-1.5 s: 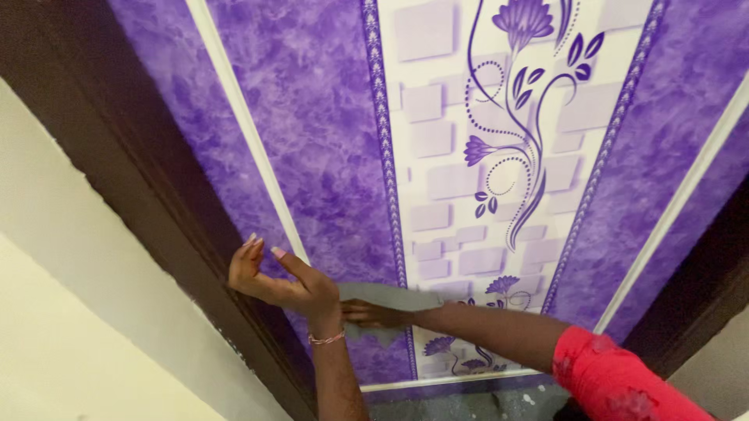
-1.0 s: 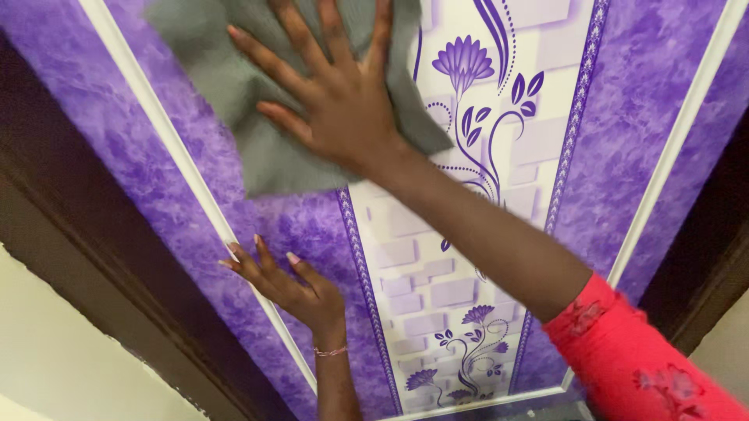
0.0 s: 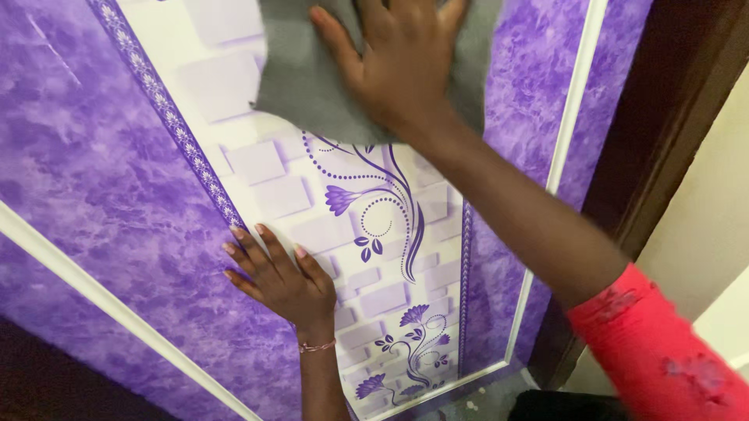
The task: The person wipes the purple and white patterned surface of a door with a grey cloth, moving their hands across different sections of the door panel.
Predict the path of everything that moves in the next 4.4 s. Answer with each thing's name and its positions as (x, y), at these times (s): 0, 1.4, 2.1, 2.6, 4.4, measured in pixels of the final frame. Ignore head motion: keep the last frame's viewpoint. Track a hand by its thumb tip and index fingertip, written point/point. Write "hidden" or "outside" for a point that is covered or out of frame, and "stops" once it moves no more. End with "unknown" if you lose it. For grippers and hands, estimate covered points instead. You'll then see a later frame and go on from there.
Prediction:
grey cloth: hidden (593, 41) (539, 234) (330, 89) (374, 62)
left hand: (295, 250)/(258, 227) (287, 250)/(262, 220) (291, 258)/(269, 226) (307, 263)/(287, 235) (297, 273)/(283, 243)

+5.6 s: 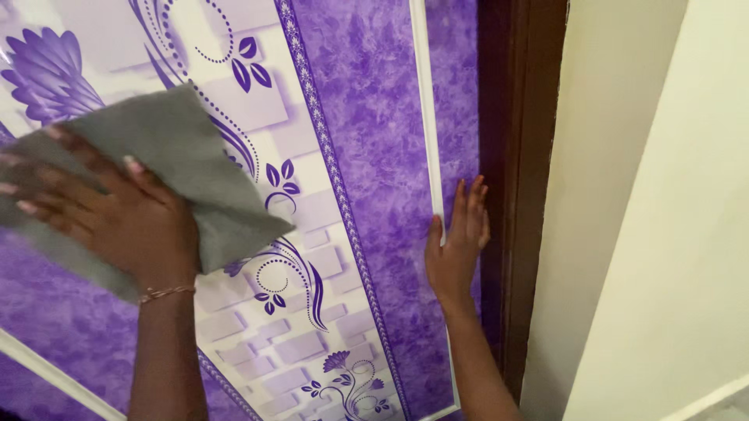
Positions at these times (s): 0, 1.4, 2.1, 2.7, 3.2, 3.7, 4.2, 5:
grey cloth: (146, 187) (57, 233) (266, 172) (275, 191) (47, 318) (163, 251) (330, 153) (91, 248)
left hand: (137, 166)/(67, 138) (69, 192)/outside (292, 140)/(245, 103) (271, 165)/(240, 128) (26, 297)/outside (152, 230)/(80, 223) (344, 132)/(313, 87) (89, 235)/(26, 201)
right hand: (429, 214)/(459, 180) (420, 223)/(460, 181) (398, 227)/(424, 186) (291, 175)/(282, 132) (37, 311)/outside (160, 242)/(135, 205) (357, 143)/(362, 99) (99, 251)/(63, 213)

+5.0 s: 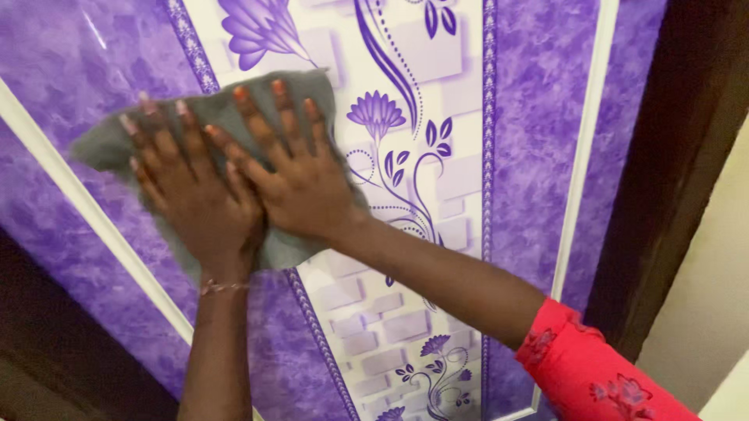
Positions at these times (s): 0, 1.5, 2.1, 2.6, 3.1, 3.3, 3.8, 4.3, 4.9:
grey cloth: (228, 170) (473, 124) (178, 262) (334, 297) (369, 129) (330, 245) (428, 238) (492, 91) (517, 254)
left hand: (225, 156)/(178, 109) (231, 292)/(204, 267) (205, 338)/(160, 317) (217, 321)/(201, 291) (215, 316)/(198, 288) (217, 316)/(201, 287) (216, 313)/(200, 283) (189, 320)/(170, 284) (284, 317)/(249, 303)
right hand: (237, 173)/(215, 126) (430, 138)/(447, 86) (172, 294)/(143, 247) (331, 332)/(283, 325) (338, 132)/(350, 81) (317, 260)/(303, 221) (420, 266)/(384, 254) (486, 65)/(520, 19) (501, 257)/(525, 230)

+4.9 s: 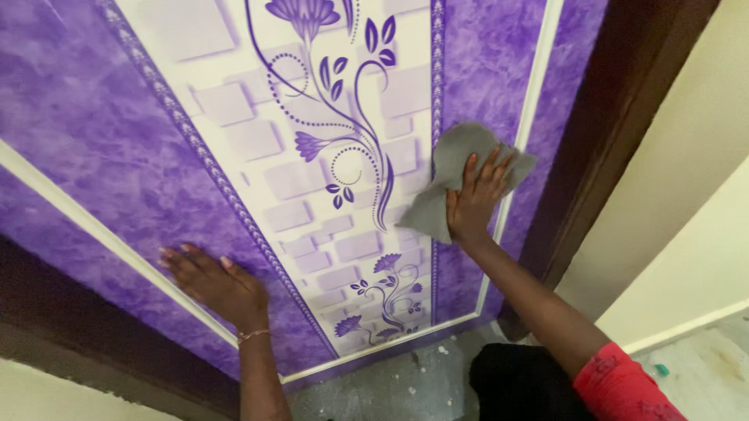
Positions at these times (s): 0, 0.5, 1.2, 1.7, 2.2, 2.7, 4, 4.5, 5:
grey cloth: (465, 181) (246, 150) (327, 237) (476, 179) (358, 264) (425, 184) (332, 227) (316, 227) (344, 216)
left hand: (221, 256)/(179, 244) (217, 298)/(184, 285) (266, 295)/(266, 284) (275, 266)/(244, 246) (278, 271)/(243, 253) (397, 260)/(393, 229) (339, 225)/(310, 203) (335, 235)/(304, 207) (351, 228)/(332, 194)
right hand: (449, 185)/(474, 156) (231, 169)/(208, 130) (315, 254)/(290, 235) (466, 180)/(486, 151) (355, 272)/(342, 248) (409, 197)/(412, 161) (355, 244)/(344, 196) (337, 240)/(317, 196) (353, 233)/(355, 182)

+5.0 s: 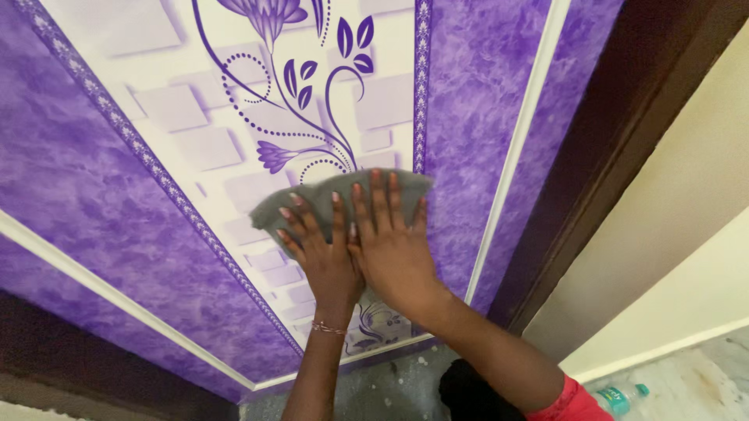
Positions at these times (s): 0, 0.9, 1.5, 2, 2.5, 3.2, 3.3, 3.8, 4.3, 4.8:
grey cloth: (345, 220) (353, 246) (421, 189) (454, 227) (346, 229) (223, 301) (228, 301) (326, 246) (378, 278) (300, 284)
left hand: (352, 231)/(335, 197) (375, 263)/(324, 237) (430, 209)/(413, 171) (442, 244)/(457, 220) (339, 243)/(330, 212) (233, 300)/(187, 292) (240, 298)/(189, 294) (334, 245)/(297, 228) (384, 283)/(390, 260) (305, 295)/(284, 277)
right hand: (354, 239)/(359, 187) (337, 277)/(307, 237) (426, 191)/(439, 149) (457, 227)/(484, 202) (349, 228)/(363, 191) (260, 308)/(229, 289) (272, 309)/(247, 288) (360, 257)/(360, 225) (402, 301)/(393, 277) (324, 302)/(306, 284)

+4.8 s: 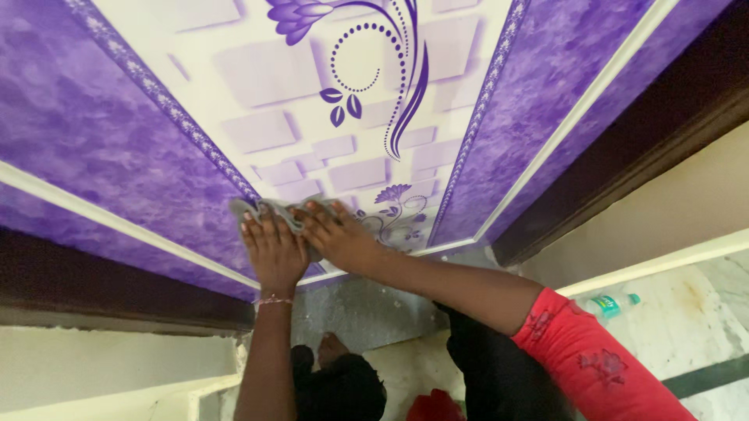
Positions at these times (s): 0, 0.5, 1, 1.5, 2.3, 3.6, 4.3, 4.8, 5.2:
grey cloth: (293, 220) (380, 203) (457, 203) (355, 205) (251, 250) (473, 184) (312, 212) (243, 252) (277, 252)
left hand: (298, 232)/(274, 211) (396, 209)/(389, 183) (455, 207)/(475, 183) (358, 215)/(368, 191) (286, 255)/(238, 244) (476, 189)/(495, 165) (330, 228)/(314, 202) (278, 257)/(231, 245) (306, 252)/(251, 242)
right hand: (320, 240)/(300, 220) (417, 223)/(410, 205) (464, 223)/(467, 205) (372, 228)/(370, 205) (306, 258)/(276, 246) (494, 212)/(507, 177) (356, 228)/(336, 209) (295, 257)/(261, 246) (331, 261)/(301, 246)

